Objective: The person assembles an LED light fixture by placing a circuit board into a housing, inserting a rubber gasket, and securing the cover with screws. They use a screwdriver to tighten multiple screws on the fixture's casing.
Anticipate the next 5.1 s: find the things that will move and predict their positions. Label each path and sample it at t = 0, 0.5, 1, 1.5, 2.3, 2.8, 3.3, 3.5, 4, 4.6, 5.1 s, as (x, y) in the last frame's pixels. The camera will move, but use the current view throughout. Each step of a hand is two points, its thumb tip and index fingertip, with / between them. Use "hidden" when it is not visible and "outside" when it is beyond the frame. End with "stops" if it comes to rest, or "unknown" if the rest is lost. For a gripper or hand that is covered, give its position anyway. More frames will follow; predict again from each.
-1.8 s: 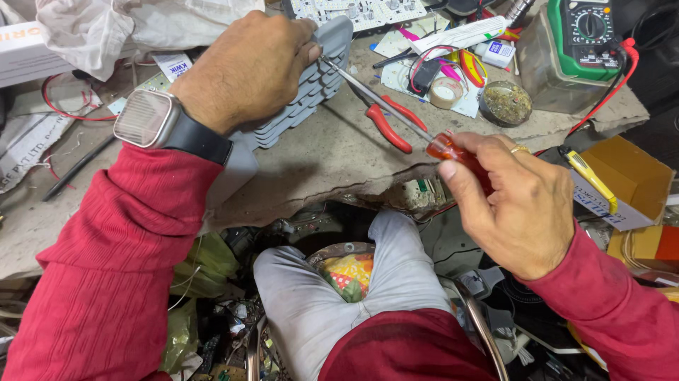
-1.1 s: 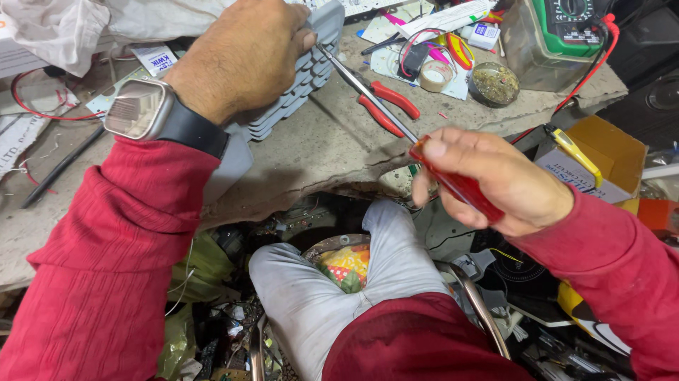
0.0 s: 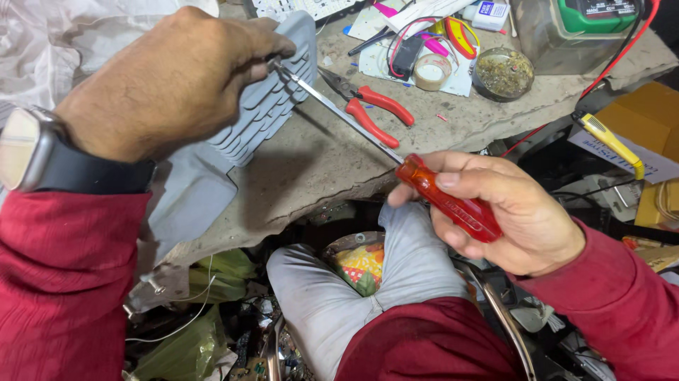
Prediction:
grey LED street light fixture: (217, 159) (217, 163) (219, 168) (216, 166) (222, 162) (220, 161) (221, 166) (222, 172) (195, 169) (199, 167) (186, 178)
red-handled screwdriver: (401, 162) (407, 149) hidden hidden hidden hidden (266, 192) hidden (263, 83) (329, 47) (320, 89)
left hand: (258, 68)/(284, 49) (251, 74)/(261, 51) (238, 75)/(250, 57) (265, 77)/(263, 48) (245, 71)/(263, 39) (247, 67)/(263, 38) (254, 68)/(266, 47) (253, 72)/(272, 44) (263, 46)/(252, 83) (267, 40)/(257, 80) (271, 41)/(257, 86)
right hand: (446, 183)/(407, 172) (439, 186)/(406, 160) (422, 196)/(407, 153) (415, 199)/(427, 151) (422, 182)/(419, 151) (424, 171)/(422, 154) (426, 182)/(428, 147) (429, 171)/(412, 166) (424, 184)/(416, 148) (438, 182)/(439, 141) (440, 171)/(414, 191)

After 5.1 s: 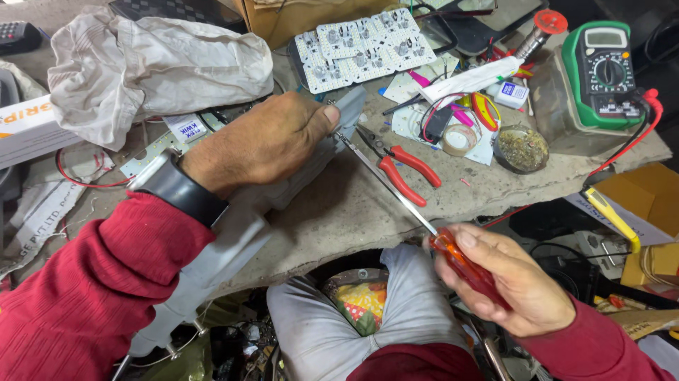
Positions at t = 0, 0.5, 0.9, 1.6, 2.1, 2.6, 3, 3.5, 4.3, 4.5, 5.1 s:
grey LED street light fixture: (236, 220) (241, 222) (242, 218) (294, 272) (348, 251) (315, 284) (313, 284) (306, 247) (233, 251) (211, 269) (209, 292)
red-handled screwdriver: (424, 224) (421, 227) (442, 226) (412, 156) (407, 168) stops
left hand: (333, 115)/(308, 145) (337, 120)/(312, 143) (336, 164)/(306, 145) (381, 257)/(373, 211) (351, 292)/(324, 239) (257, 291)/(272, 255) (236, 345)/(238, 273) (208, 314)/(207, 252) (166, 304)/(163, 252) (172, 306)/(167, 257) (205, 332)/(142, 268)
right hand: (462, 245)/(435, 257) (452, 251)/(421, 238) (482, 242)/(441, 247) (426, 185)/(419, 176) (397, 187)/(383, 182) (410, 203)/(394, 176) (423, 192)/(414, 164) (425, 160)/(425, 145) (309, 209)/(299, 156) (237, 274)/(227, 220) (234, 297)/(235, 264)

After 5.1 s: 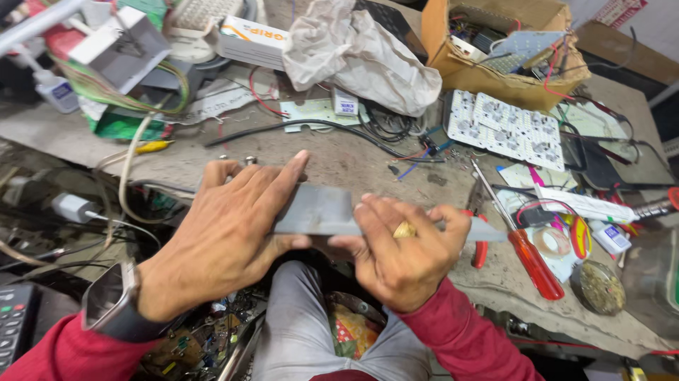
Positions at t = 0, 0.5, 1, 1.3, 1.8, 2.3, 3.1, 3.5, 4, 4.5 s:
grey LED street light fixture: (329, 212) (335, 237) (339, 241) (334, 236) (350, 239) (343, 234) (344, 228) (358, 221) (346, 220) (323, 210)
small metal screw with clip: hidden hidden hidden hidden hidden (428, 99) (477, 109) (508, 140) (397, 167) (331, 194)
left hand: (303, 238)/(307, 162) (307, 281)/(308, 206) (313, 279)/(304, 209) (310, 275)/(300, 208) (320, 271)/(311, 202) (308, 265)/(302, 198) (315, 256)/(301, 190) (315, 239)/(303, 179) (326, 233)/(319, 174) (322, 233)/(307, 173)
right hand: (338, 229)/(361, 205) (369, 287)/(387, 229) (394, 118)/(384, 114) (388, 122)/(393, 115) (413, 106)/(417, 110) (441, 100)/(432, 93) (493, 110)/(484, 87) (489, 149)/(480, 137) (404, 175)/(392, 161) (337, 200)/(340, 189)

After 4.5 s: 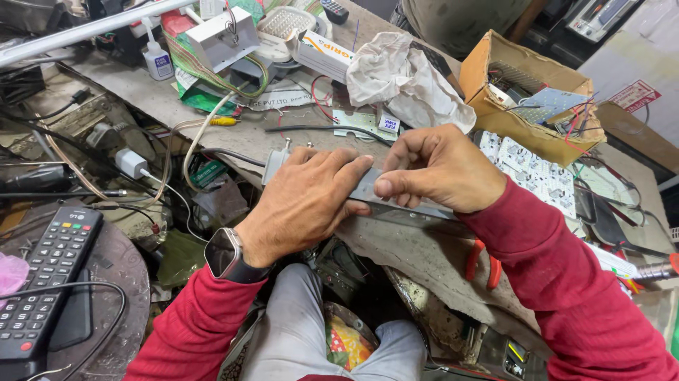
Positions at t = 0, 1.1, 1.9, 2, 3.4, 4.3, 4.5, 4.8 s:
grey LED street light fixture: (371, 193) (358, 180) (366, 181) (364, 182) (396, 212) (385, 193) (392, 193) (394, 195)
small metal screw with clip: (379, 182) (370, 192) (370, 186) (366, 188) (365, 231) (341, 214) stops
left hand: (365, 213)/(365, 159) (366, 210)/(351, 114) (372, 207)/(367, 149) (371, 211)/(365, 157) (367, 248)/(368, 162) (352, 233)/(353, 154) (349, 225)/(347, 150) (354, 224)/(352, 152)
right hand: (385, 186)/(386, 181) (375, 206)/(373, 183) (383, 204)/(373, 183) (383, 209)/(373, 188) (373, 250)/(374, 237) (412, 260)/(420, 244) (460, 272)/(471, 255) (505, 281)/(511, 271)

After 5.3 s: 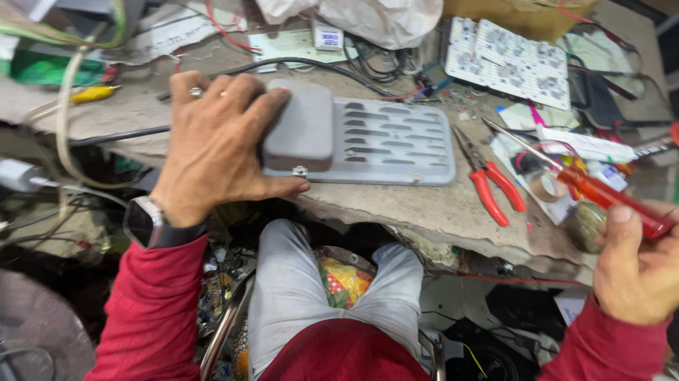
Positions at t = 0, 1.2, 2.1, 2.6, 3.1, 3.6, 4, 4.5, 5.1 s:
grey LED street light fixture: (334, 138) (348, 136) (349, 144) (351, 137) (353, 139) (352, 143) (351, 136) (355, 138) (365, 136)
red-handled screwdriver: (573, 176) (449, 74) (356, 51) (371, 49) (357, 51) (360, 61) (358, 57) (374, 64) (376, 61)
small metal screw with clip: (300, 170) (327, 166) (323, 169) (320, 164) (319, 164) (320, 167) (317, 165) (320, 162) (327, 161)
left hand: (308, 190)/(287, 91) (318, 185)/(300, 88) (317, 186)/(299, 90) (316, 186)/(296, 87) (315, 189)/(294, 88) (315, 189)/(297, 88) (314, 188)/(297, 86) stops
right hand: (613, 211)/(622, 213) (534, 39)/outside outside outside (382, 14)/outside (352, 3)/outside (361, 29)/outside (387, 15)/outside outside

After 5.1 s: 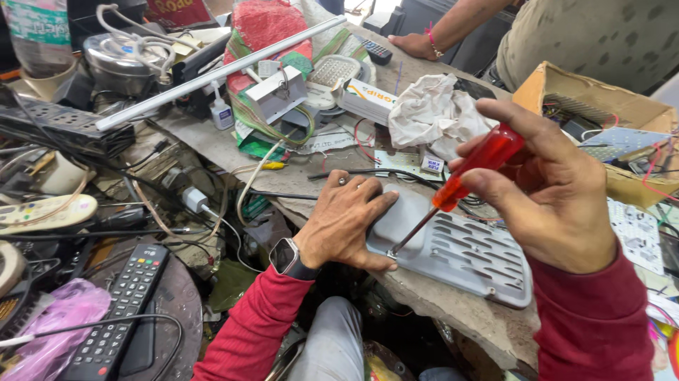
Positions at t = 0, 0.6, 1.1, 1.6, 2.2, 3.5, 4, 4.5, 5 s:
grey LED street light fixture: (430, 239) (423, 239) (419, 237) (419, 243) (420, 239) (419, 236) (405, 222) (404, 219) (399, 219)
red-handled screwdriver: (450, 195) (440, 199) (441, 196) (439, 196) (435, 198) (446, 194) (468, 191) (433, 204) (429, 203)
small metal screw with clip: (392, 253) (388, 252) (388, 254) (386, 256) (386, 252) (385, 248) (385, 241) (376, 228) (370, 229)
left hand: (385, 271)/(388, 194) (379, 272)/(383, 193) (381, 273)/(385, 195) (380, 273)/(384, 194) (378, 270)/(383, 193) (391, 272)/(384, 200) (404, 267)/(388, 188) stops
right hand: (450, 164)/(464, 89) (455, 187)/(467, 115) (444, 176)/(461, 102) (450, 185)/(487, 108) (455, 191)/(477, 115) (474, 176)/(493, 134) (543, 160)/(478, 173) (531, 130)/(483, 125) (495, 114)/(467, 90)

